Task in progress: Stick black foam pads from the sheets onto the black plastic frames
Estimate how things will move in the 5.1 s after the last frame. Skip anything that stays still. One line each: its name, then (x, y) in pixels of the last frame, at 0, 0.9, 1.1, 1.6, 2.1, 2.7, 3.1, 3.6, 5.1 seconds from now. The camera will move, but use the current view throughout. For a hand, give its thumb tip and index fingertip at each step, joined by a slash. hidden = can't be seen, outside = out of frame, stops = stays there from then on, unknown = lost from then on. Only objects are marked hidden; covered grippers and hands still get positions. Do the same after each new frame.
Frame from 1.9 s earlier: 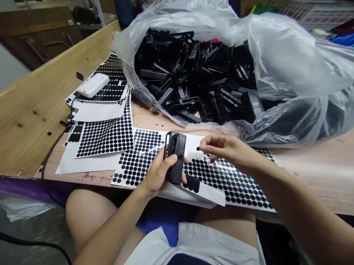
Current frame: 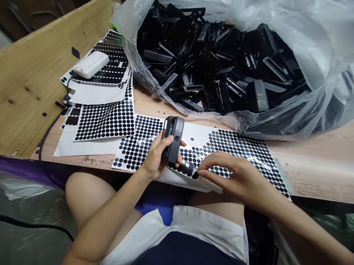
bunch of black plastic frames: (173, 140) (178, 145) (177, 146) (177, 146) (177, 147) (176, 147) (177, 148) (166, 141) (171, 138)
oblong black foam pad: (196, 174) (189, 133) (189, 134) (188, 134) (187, 135) (187, 136) hidden hidden hidden
left hand: (175, 135)/(176, 136) (180, 142)/(184, 141) (179, 141)/(183, 141) (179, 142)/(183, 141) (180, 142)/(183, 141) (179, 143)/(182, 141) (178, 142)/(182, 141) (166, 135)/(172, 133) (174, 137)/(173, 130)
right hand: (200, 167)/(202, 172) (193, 125)/(192, 131) (192, 126)/(192, 131) (191, 126)/(191, 131) (190, 127)/(191, 131) (191, 129)/(190, 130) (189, 130)/(192, 115) (193, 109)/(194, 108) (192, 139)/(192, 141)

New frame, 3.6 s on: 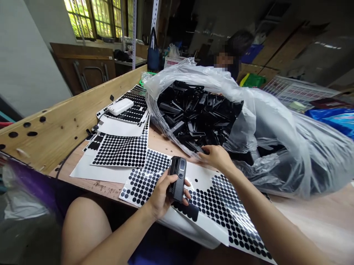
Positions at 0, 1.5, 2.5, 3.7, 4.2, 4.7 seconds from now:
bunch of black plastic frames: (177, 179) (181, 176) (182, 178) (181, 175) (186, 181) (185, 181)
oblong black foam pad: hidden hidden hidden (198, 215) (208, 173) (199, 171)
left hand: (179, 173)/(182, 172) (186, 176)/(183, 170) (188, 178)/(182, 169) (186, 176)/(181, 165) (186, 179)/(185, 174) (185, 179)/(185, 175)
right hand: (199, 152)/(200, 151) (199, 181)/(199, 182) (192, 175)/(195, 179) (201, 205)/(201, 208) (214, 168)/(213, 172) (203, 166)/(203, 173)

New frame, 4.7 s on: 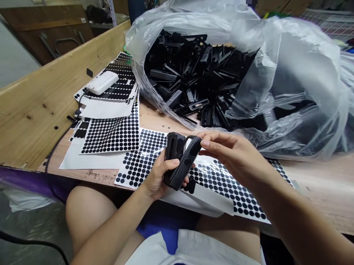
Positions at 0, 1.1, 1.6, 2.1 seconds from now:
right hand: (200, 141)/(202, 149) (196, 144)/(200, 148) stops

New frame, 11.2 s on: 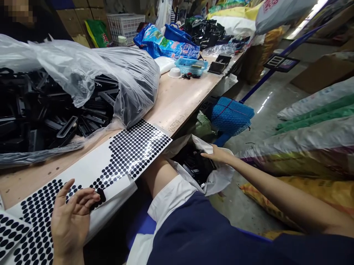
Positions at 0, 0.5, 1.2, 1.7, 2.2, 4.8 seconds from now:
single black plastic frame: hidden hidden (86, 140) (65, 210) (61, 213) hidden
left hand: (79, 195)/(73, 181) (69, 205)/(77, 192) (63, 210)/(80, 196) (52, 213)/(74, 197) (38, 218)/(69, 204) unknown
right hand: (199, 148)/(199, 146) (96, 158)/(99, 158) (91, 143)/(93, 144) (78, 216)/(90, 216) (112, 150)/(114, 151) (111, 150)/(110, 153)

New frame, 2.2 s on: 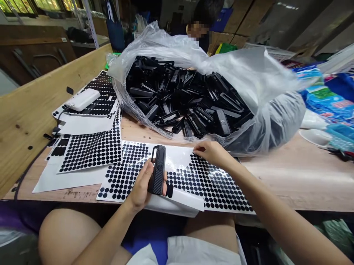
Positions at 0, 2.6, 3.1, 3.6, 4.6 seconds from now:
right hand: (194, 151)/(194, 154) (193, 151)/(191, 152) (193, 150)/(190, 148) (194, 147)/(197, 148) (157, 170)/(164, 169)

